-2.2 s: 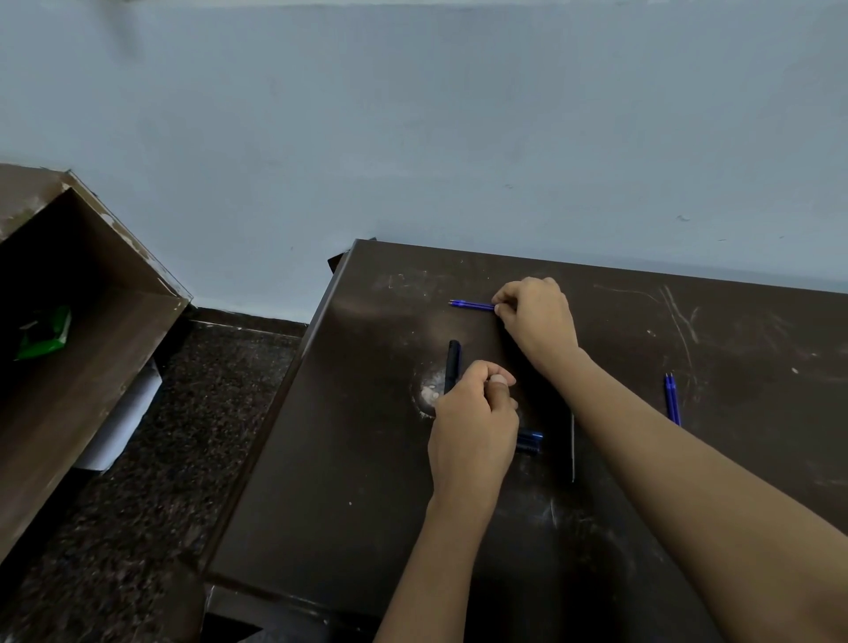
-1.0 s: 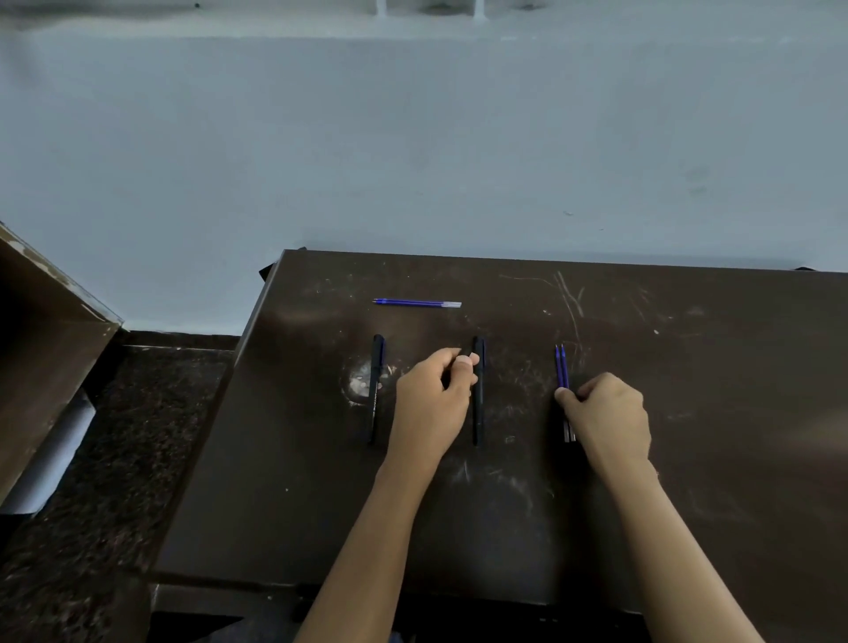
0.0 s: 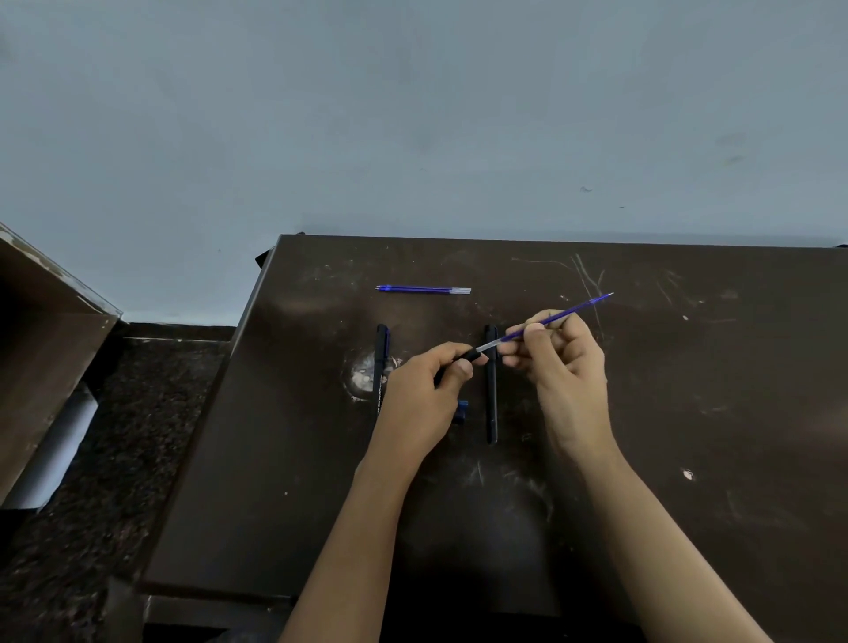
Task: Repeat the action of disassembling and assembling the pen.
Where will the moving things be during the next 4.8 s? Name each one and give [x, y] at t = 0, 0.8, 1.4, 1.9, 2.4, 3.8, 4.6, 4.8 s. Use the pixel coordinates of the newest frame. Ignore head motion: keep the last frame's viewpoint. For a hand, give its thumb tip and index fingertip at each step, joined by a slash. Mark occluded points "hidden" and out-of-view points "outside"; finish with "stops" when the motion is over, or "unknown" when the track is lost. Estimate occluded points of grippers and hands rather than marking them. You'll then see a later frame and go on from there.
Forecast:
black pen barrel: [453, 365] [427, 340] [435, 343] [447, 335] [453, 346] [454, 374] stops
blue ink refill: [543, 322] [442, 308] [454, 316] [459, 306] [473, 317] hidden hidden hidden
blue-tipped pen grip section: [462, 404] [494, 361] [519, 327] [456, 354] [530, 321] [505, 339] stops
left hand: [466, 360]/[486, 354] [427, 338]/[450, 316] [429, 341]/[455, 329] [453, 347]/[468, 329] [455, 348]/[473, 336] [475, 350]/[490, 379] [477, 352]/[481, 366] [475, 354]/[482, 365]
right hand: [534, 326]/[522, 325] [446, 405]/[435, 381] [526, 326]/[511, 316] [463, 346]/[455, 358] [527, 315]/[514, 316] [506, 334]/[493, 332] stops

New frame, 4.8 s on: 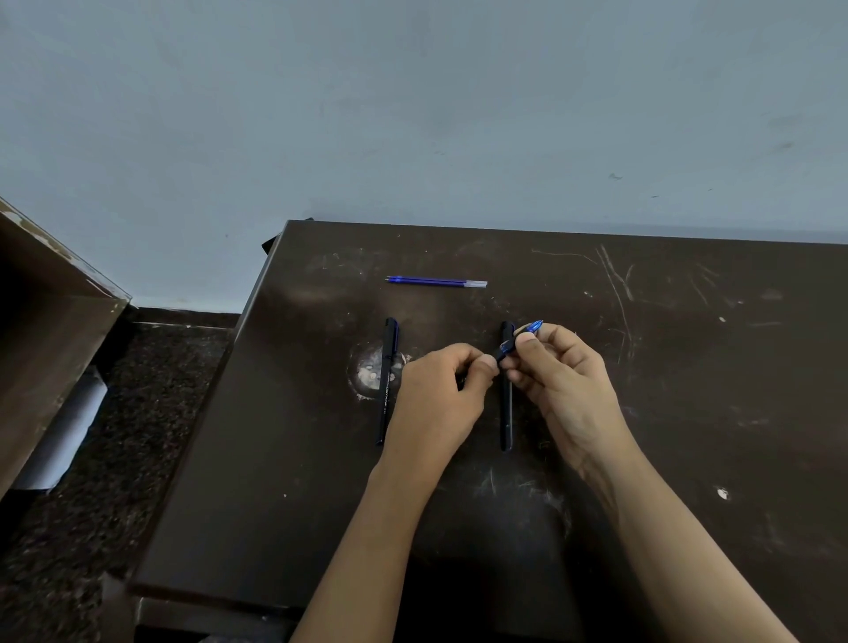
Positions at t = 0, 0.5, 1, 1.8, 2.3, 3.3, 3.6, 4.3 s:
black pen barrel: [465, 375] [468, 377] [487, 363] [468, 376] [485, 364] [424, 346] [452, 354] [483, 367]
blue-tipped pen grip section: [519, 338] [518, 338] [519, 337] [519, 339] [516, 341] [460, 333] [478, 348] hidden
black pen cap: hidden hidden hidden hidden hidden [511, 349] [535, 343] [513, 362]
left hand: [490, 355]/[498, 366] [498, 351]/[491, 355] [480, 340]/[491, 363] [490, 354]/[501, 369] [490, 361]/[507, 365] [426, 344]/[433, 328] [439, 350]/[452, 341] [475, 362]/[482, 355]
right hand: [518, 335]/[509, 336] [515, 338]/[508, 335] [517, 336]/[507, 331] [518, 337]/[510, 336] [512, 348]/[502, 329] [519, 357]/[510, 341] [541, 348]/[530, 331] [519, 364]/[504, 346]

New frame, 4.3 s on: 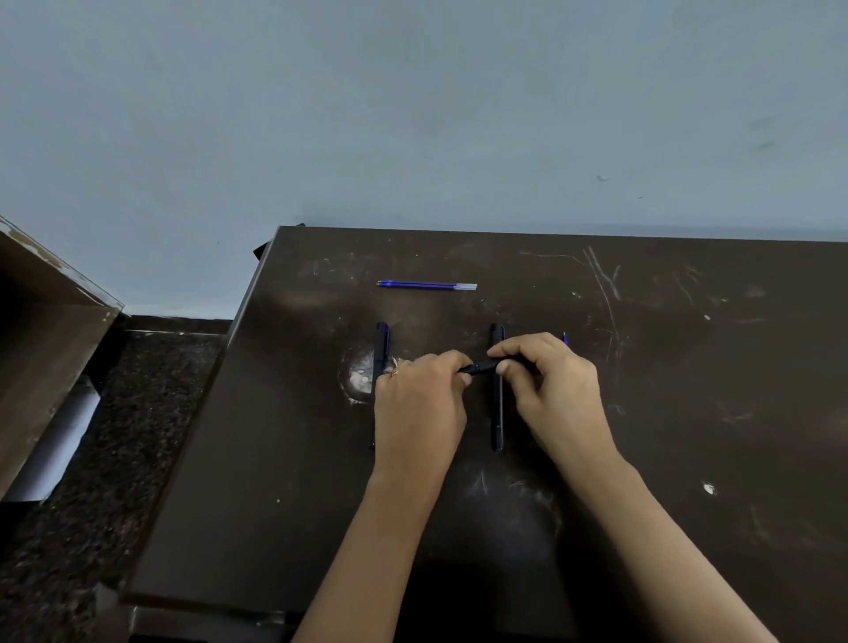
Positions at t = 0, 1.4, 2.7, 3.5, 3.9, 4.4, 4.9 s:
black pen barrel: [466, 370] [476, 375] [474, 448] stops
black pen barrel: [378, 373] [378, 373] [401, 352] [494, 358] [455, 361] [398, 339] [460, 369]
black pen cap: [501, 363] [481, 347] [473, 341] stops
black pen cap: [383, 342] [383, 342] [406, 326] [516, 351] [521, 340] [450, 422] hidden
blue-tipped pen grip section: hidden hidden hidden hidden [467, 355] [414, 319] [500, 348]
left hand: [466, 364]/[473, 356] [477, 369]/[465, 349] [391, 379]/[379, 353] [493, 364]/[490, 377] [468, 354]/[456, 374] [408, 332]/[406, 332] [484, 364]/[479, 372]
right hand: [509, 365]/[494, 347] [487, 396]/[486, 360] [505, 371]/[509, 349] [499, 354]/[486, 350] [520, 337]/[510, 331] [428, 427]/[436, 413] [495, 346]/[495, 347]

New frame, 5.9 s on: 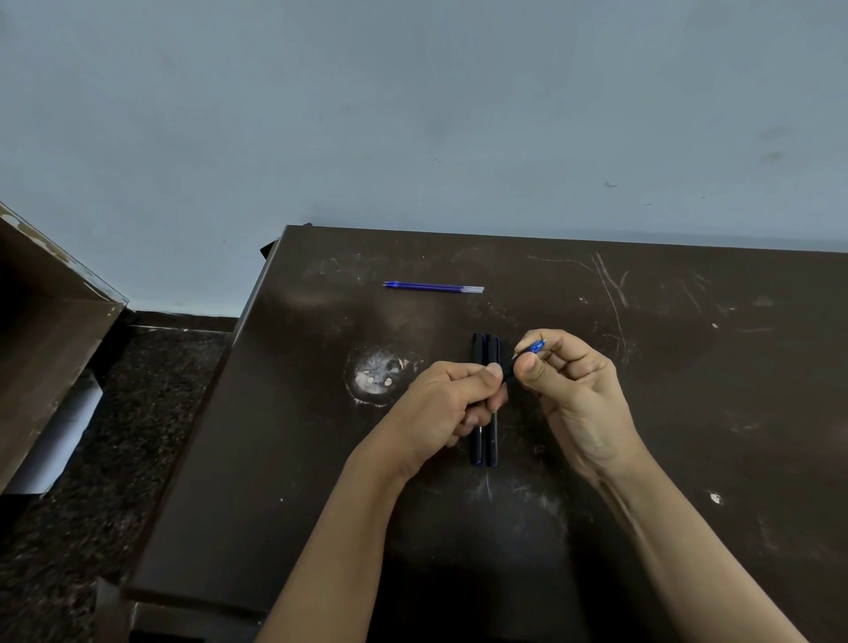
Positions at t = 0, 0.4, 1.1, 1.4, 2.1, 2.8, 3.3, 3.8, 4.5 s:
black pen barrel: [484, 383] [493, 368] [492, 377] [490, 377] [492, 371] [499, 374] [497, 379] [421, 340] [430, 342]
blue ink refill: hidden hidden hidden hidden hidden hidden [526, 362] [435, 303] [442, 305]
blue-tipped pen grip section: [525, 354] [525, 351] [539, 351] [528, 352] [521, 351] [529, 354] [567, 335] [466, 373] [457, 404]
left hand: [501, 362]/[495, 410] [500, 368]/[498, 389] [509, 362]/[526, 384] [502, 364]/[512, 381] [492, 357]/[508, 368] [498, 361]/[512, 366] [491, 363]/[513, 370] [410, 327]/[427, 323] [420, 330]/[439, 326]
right hand: [517, 355]/[513, 350] [515, 348]/[508, 343] [518, 341]/[508, 327] [519, 353]/[513, 334] [521, 365]/[512, 324] [528, 357]/[524, 321] [569, 339]/[581, 318] [462, 385]/[463, 361] [463, 369]/[448, 350]

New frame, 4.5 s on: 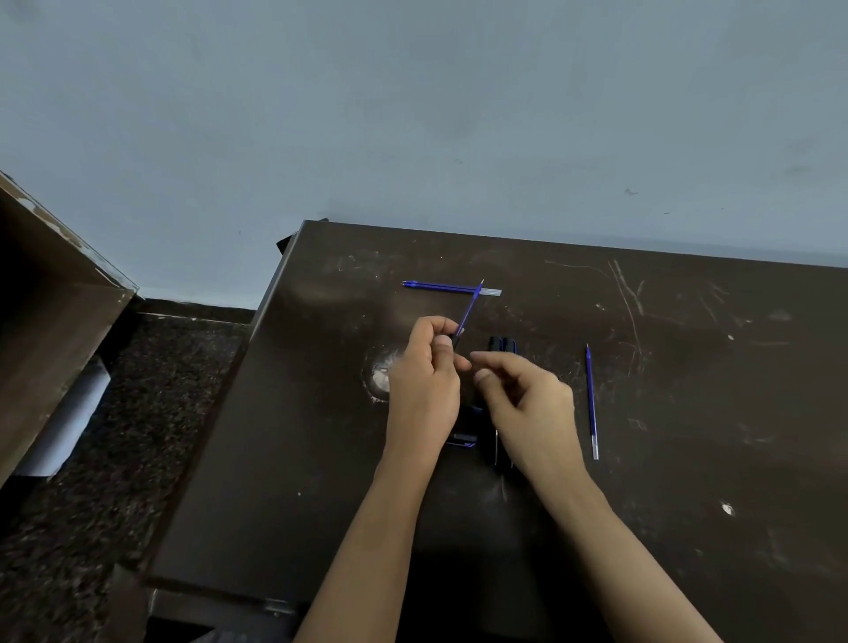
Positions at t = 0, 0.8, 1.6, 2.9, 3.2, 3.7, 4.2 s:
black pen barrel: [452, 345] [421, 340] [427, 345] [452, 352] [464, 348] [472, 353] [463, 345]
blue ink refill: [591, 400] [591, 400] [591, 400] [591, 400] [583, 401] [590, 316] [493, 315]
blue ink refill: [469, 309] [428, 278] [425, 284] [452, 286] stops
left hand: [442, 332]/[461, 329] [432, 329]/[440, 326] [437, 331]/[441, 327] [458, 333]/[468, 337] [460, 347]/[470, 340] [469, 351]/[486, 344] [457, 348]/[472, 339]
right hand: [483, 372]/[468, 352] [439, 283]/[427, 278] [438, 285]/[437, 276] [576, 357]/[612, 349] [578, 373]/[598, 385] [604, 312]/[595, 303] [495, 363]/[490, 347]

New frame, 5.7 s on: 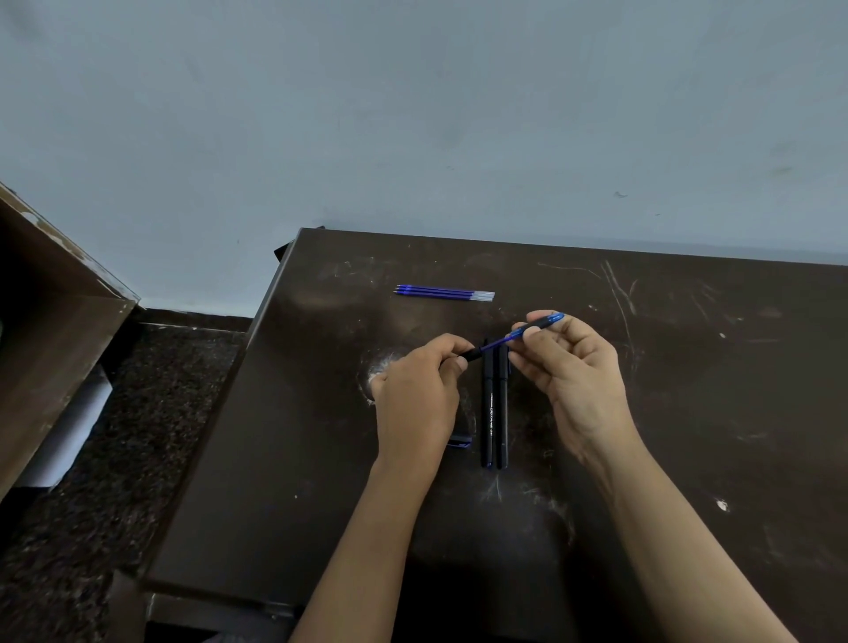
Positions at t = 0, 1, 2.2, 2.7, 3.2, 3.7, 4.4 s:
blue-tipped pen grip section: [541, 323] [512, 338] stops
left hand: [459, 353]/[475, 344] [482, 360]/[481, 353] [482, 346]/[481, 352] [481, 349]/[486, 359] [491, 357]/[483, 349] [483, 351]/[486, 355] [488, 354]/[501, 366]
right hand: [527, 331]/[520, 317] [501, 349]/[495, 338] [502, 342]/[497, 332] [500, 344]/[494, 334] [501, 345]/[494, 336] [498, 342]/[494, 341] [499, 342]/[497, 346]

